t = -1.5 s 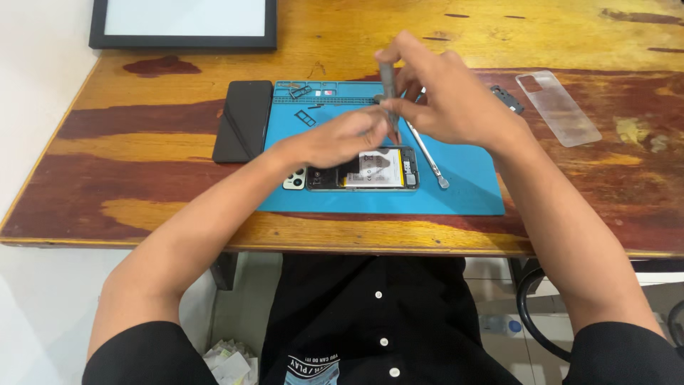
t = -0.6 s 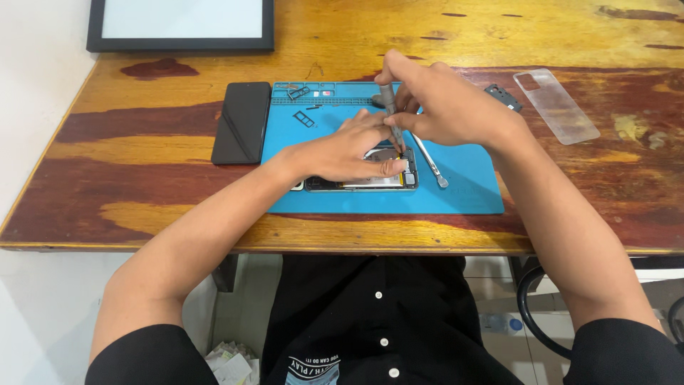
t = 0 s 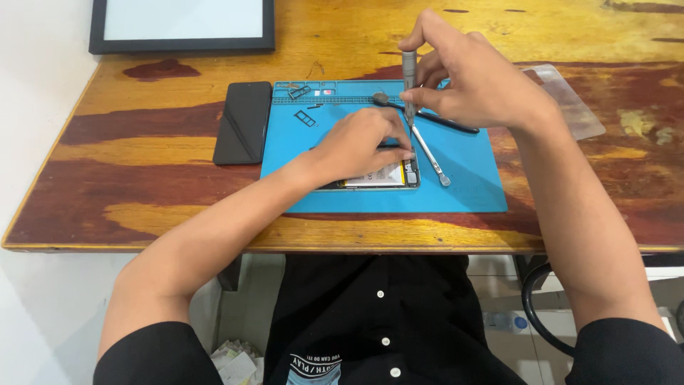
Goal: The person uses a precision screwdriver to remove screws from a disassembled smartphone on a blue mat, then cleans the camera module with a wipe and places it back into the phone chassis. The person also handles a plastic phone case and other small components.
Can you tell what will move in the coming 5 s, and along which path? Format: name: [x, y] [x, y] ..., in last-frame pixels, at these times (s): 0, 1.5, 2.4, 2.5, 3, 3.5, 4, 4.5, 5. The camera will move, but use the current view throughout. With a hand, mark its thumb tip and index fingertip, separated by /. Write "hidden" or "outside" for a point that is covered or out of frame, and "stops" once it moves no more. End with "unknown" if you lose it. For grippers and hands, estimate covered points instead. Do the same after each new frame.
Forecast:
gray precision screwdriver: [409, 88] [409, 36] [406, 39] [406, 39] [404, 41] [404, 43] [424, 67] [413, 109] [409, 113]
left hand: [406, 159]/[403, 150] [368, 81]/[372, 103] [366, 78]/[371, 105] [367, 78]/[371, 105] [367, 79]/[372, 106] [370, 85]/[376, 104] [396, 137]/[406, 126] [398, 167]/[405, 154] [394, 161]/[403, 151]
right hand: [407, 96]/[410, 47] [405, 51]/outside [403, 52]/outside [403, 52]/[429, 1] [398, 54]/[419, 4] [402, 54]/[424, 12] [419, 80]/[435, 27] [411, 114]/[420, 80] [410, 120]/[412, 82]

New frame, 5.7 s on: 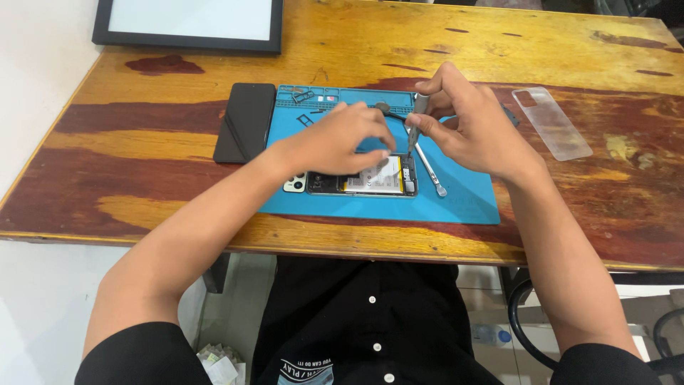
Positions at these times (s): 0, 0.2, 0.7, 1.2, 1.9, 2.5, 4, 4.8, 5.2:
gray precision screwdriver: [416, 121] [433, 108] [440, 107] [444, 91] [435, 89] [433, 85] [419, 122] [416, 122] [411, 122]
left hand: [383, 161]/[390, 153] [393, 172]/[402, 168] [411, 167]/[401, 162] [401, 128]/[397, 136] [377, 93]/[389, 113] [378, 92]/[388, 114] [398, 133]/[405, 162] [391, 114]/[398, 133] [314, 91]/[312, 87]
right hand: [413, 119]/[431, 97] [428, 103]/[447, 78] [435, 105]/[453, 78] [438, 91]/[463, 66] [435, 89]/[472, 75] [437, 85]/[472, 73] [413, 120]/[431, 95] [406, 116]/[426, 101] [405, 117]/[424, 104]

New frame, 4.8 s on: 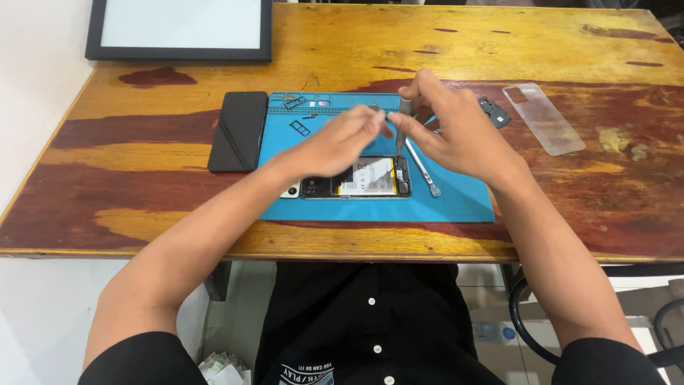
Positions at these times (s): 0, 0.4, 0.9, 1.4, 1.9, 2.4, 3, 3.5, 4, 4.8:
gray precision screwdriver: [403, 123] [398, 124] [404, 125] [403, 125] [391, 130] [393, 124] [400, 127] [406, 124] [405, 124] [402, 118]
left hand: [378, 116]/[387, 134] [302, 95]/[300, 92] [309, 130]/[302, 118] [298, 135]/[304, 121] [303, 141]/[306, 130] [302, 135]/[302, 130] [300, 138]/[308, 120] [299, 140]/[307, 124] [297, 140]/[300, 131] [312, 119]/[299, 125]
right hand: [393, 118]/[412, 102] [392, 118]/[410, 105] [391, 125]/[416, 102] [391, 130]/[414, 109] [395, 142]/[393, 112] [387, 138]/[403, 113] [397, 135]/[406, 107] [395, 128]/[413, 106] [397, 126]/[413, 103] [391, 119]/[408, 96]

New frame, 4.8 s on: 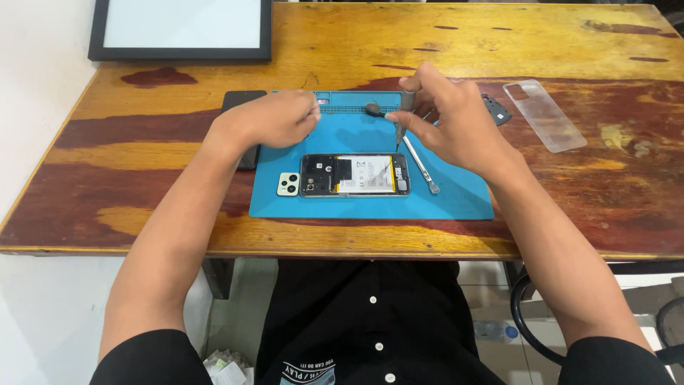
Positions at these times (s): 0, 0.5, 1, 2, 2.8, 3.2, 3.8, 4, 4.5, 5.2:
gray precision screwdriver: [404, 115] [406, 113] [412, 95] [407, 97] [405, 96] [407, 94] [411, 93] [417, 98] [408, 131] [404, 135]
left hand: [315, 118]/[302, 124] [345, 137]/[335, 135] [363, 124]/[361, 131] [367, 106]/[362, 132] [368, 108]/[364, 133] [367, 108]/[364, 131] [372, 111]/[369, 127] [381, 130]/[384, 138] [385, 191]/[395, 175] [385, 186]/[395, 172]
right hand: [393, 116]/[410, 93] [396, 111]/[416, 89] [406, 90]/[436, 75] [402, 94]/[431, 82] [400, 94]/[427, 83] [402, 92]/[430, 82] [405, 87]/[437, 81] [410, 92]/[440, 82] [398, 130]/[414, 105] [397, 143]/[414, 115]

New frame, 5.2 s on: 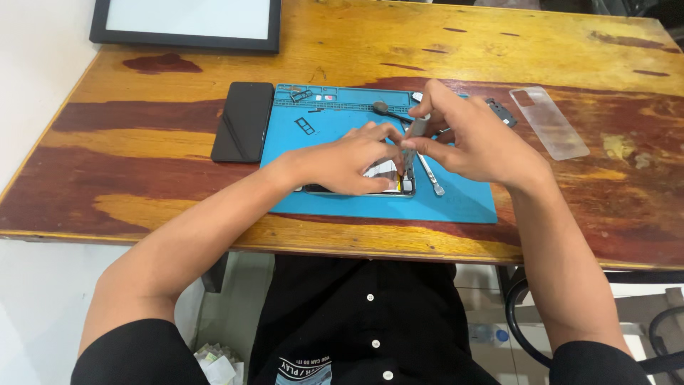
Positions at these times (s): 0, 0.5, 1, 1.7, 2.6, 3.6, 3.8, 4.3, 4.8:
gray precision screwdriver: [414, 137] [414, 143] [406, 147] [406, 147] [398, 103] [396, 70] stops
left hand: [389, 187]/[400, 174] [348, 110]/[357, 107] [316, 103]/[311, 98] [319, 132]/[314, 125] [336, 94]/[314, 113] [345, 72]/[340, 93] [339, 71]/[341, 92] stops
right hand: [406, 144]/[425, 117] [402, 160]/[400, 144] [403, 152]/[422, 135] [408, 164]/[407, 151] [386, 118]/[390, 99] [378, 85]/[386, 62] [378, 83]/[383, 59] stops

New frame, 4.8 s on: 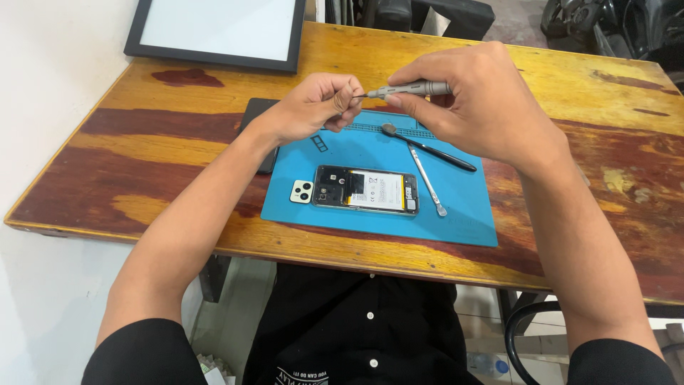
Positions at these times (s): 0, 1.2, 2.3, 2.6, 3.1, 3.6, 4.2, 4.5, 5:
gray precision screwdriver: [407, 90] [402, 99] [328, 142] [329, 142] [328, 145] [327, 144] [326, 149] [329, 140] [329, 139]
left hand: [353, 89]/[353, 111] [358, 103]/[354, 115] [309, 187]/[316, 175] [313, 189]/[322, 179] [314, 188]/[323, 177] [280, 127]/[293, 122] [286, 132]/[294, 123] [292, 134]/[294, 123] [292, 133]/[293, 124]
right hand: [391, 99]/[396, 80] [385, 106]/[393, 92] [329, 151]/[323, 143] [328, 158]/[327, 153] [326, 162]/[322, 157] [324, 163]/[320, 148] [318, 151]/[333, 147] stops

